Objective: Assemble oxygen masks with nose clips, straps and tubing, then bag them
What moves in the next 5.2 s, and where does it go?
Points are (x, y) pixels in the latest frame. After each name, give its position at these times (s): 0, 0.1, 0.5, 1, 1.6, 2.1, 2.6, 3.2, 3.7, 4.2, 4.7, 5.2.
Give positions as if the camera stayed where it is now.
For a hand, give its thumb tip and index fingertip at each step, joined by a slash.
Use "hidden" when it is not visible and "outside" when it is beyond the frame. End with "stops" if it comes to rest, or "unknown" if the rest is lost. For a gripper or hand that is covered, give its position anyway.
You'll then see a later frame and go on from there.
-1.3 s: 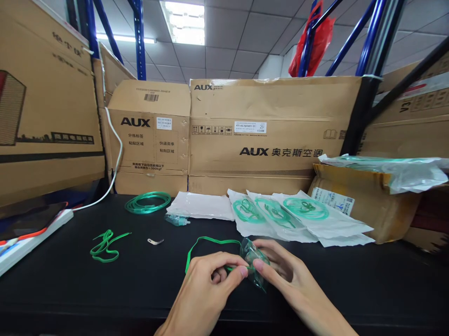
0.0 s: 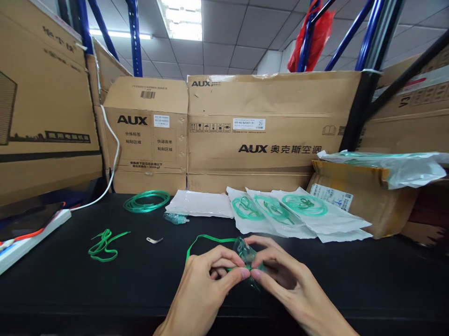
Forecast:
clear green oxygen mask: (248, 258) (248, 258) (248, 258) (247, 259) (245, 262) (244, 263) (242, 263) (244, 266) (246, 267) (245, 249) (243, 254) (239, 260)
green elastic strap: (202, 237) (202, 237) (201, 237) (201, 237) (201, 237) (201, 237) (201, 236) (215, 244) (204, 236) (214, 232) (219, 245) (218, 251)
left hand: (246, 268)/(244, 270) (248, 269)/(244, 269) (248, 280)/(253, 267) (239, 274)/(252, 268) (237, 275)/(249, 264) (235, 275)/(245, 260) (235, 275)/(244, 260) (221, 258)/(226, 242) (196, 261)/(203, 262) (207, 254)/(217, 248) (217, 248)/(217, 250) (220, 247)/(217, 249)
right hand: (252, 266)/(252, 272) (252, 265)/(252, 273) (252, 268)/(251, 277) (252, 266)/(251, 275) (258, 260)/(257, 272) (268, 255)/(267, 265) (280, 247)/(278, 252) (249, 259)/(243, 244) (249, 259)/(242, 249) (253, 244)/(244, 229) (252, 246)/(242, 234) (246, 251)/(242, 242)

